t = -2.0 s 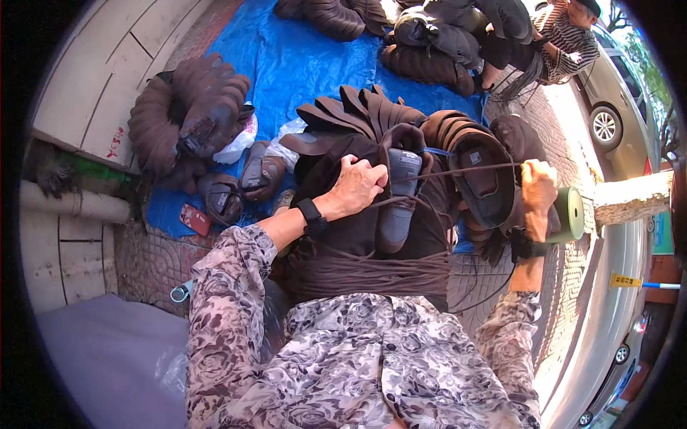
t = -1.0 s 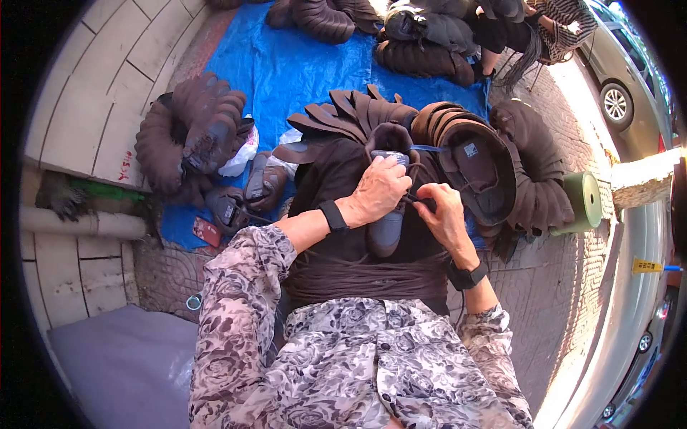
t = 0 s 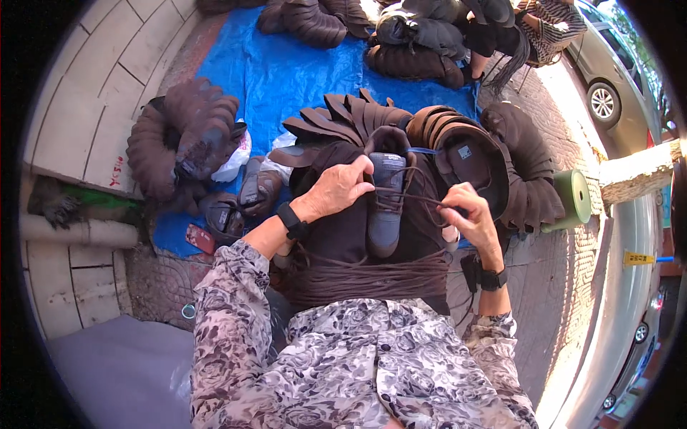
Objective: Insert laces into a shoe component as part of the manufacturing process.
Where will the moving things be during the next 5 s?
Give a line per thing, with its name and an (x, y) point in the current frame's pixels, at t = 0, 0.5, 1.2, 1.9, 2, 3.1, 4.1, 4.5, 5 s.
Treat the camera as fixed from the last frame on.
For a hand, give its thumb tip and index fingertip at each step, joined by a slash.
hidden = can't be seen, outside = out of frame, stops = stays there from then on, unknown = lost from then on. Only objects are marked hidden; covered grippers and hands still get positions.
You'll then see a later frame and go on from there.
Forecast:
brown shoelace: (392, 193) (386, 191) (385, 190) (384, 195) (384, 196) (387, 192) (372, 194) (373, 195) (377, 187)
left hand: (371, 186)/(366, 173) (324, 166)/(314, 161) (341, 181)/(338, 154) (212, 212)/(213, 208) (210, 211)/(210, 207) (387, 164)/(390, 164) (362, 185)/(359, 184) (366, 183)/(362, 183) (368, 178)/(365, 171)
right hand: (442, 212)/(445, 207) (438, 193)/(440, 188) (412, 181)/(419, 161) (536, 235)/(536, 228) (540, 236)/(542, 230) (408, 192)/(407, 188) (390, 190)/(385, 177) (394, 192)/(383, 177) (386, 184)/(383, 178)

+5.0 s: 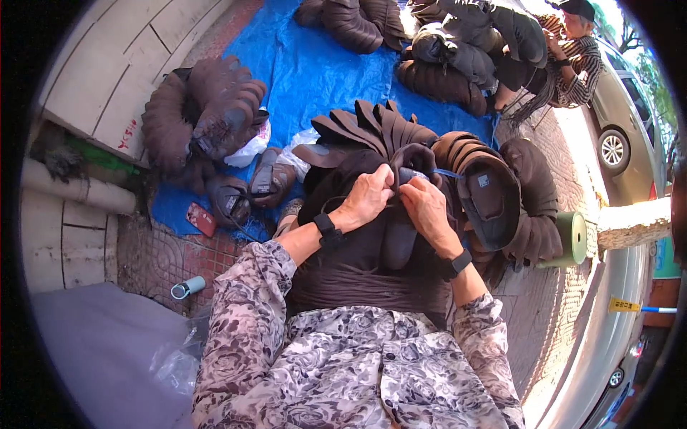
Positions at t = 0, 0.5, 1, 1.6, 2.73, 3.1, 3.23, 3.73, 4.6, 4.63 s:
brown shoelace: (395, 199) (405, 209) (399, 211) (405, 214) (402, 211) (402, 211) (402, 211) (403, 209) (392, 207) (390, 206)
left hand: (388, 190)/(386, 182) (415, 198)/(421, 194) (394, 193)/(393, 188) (408, 179)/(410, 172) (395, 193)/(407, 167) (397, 193)/(408, 168) (396, 193)/(408, 168) (398, 187)/(409, 166) (392, 152)/(394, 137) (388, 149)/(390, 137)
right hand: (404, 199)/(403, 192) (435, 202)/(433, 179) (417, 205)/(417, 187) (384, 263)/(384, 260) (412, 202)/(415, 202) (413, 200)/(417, 199) (413, 201)/(416, 200) (416, 198)/(414, 190) (396, 193)/(397, 187) (393, 195)/(395, 189)

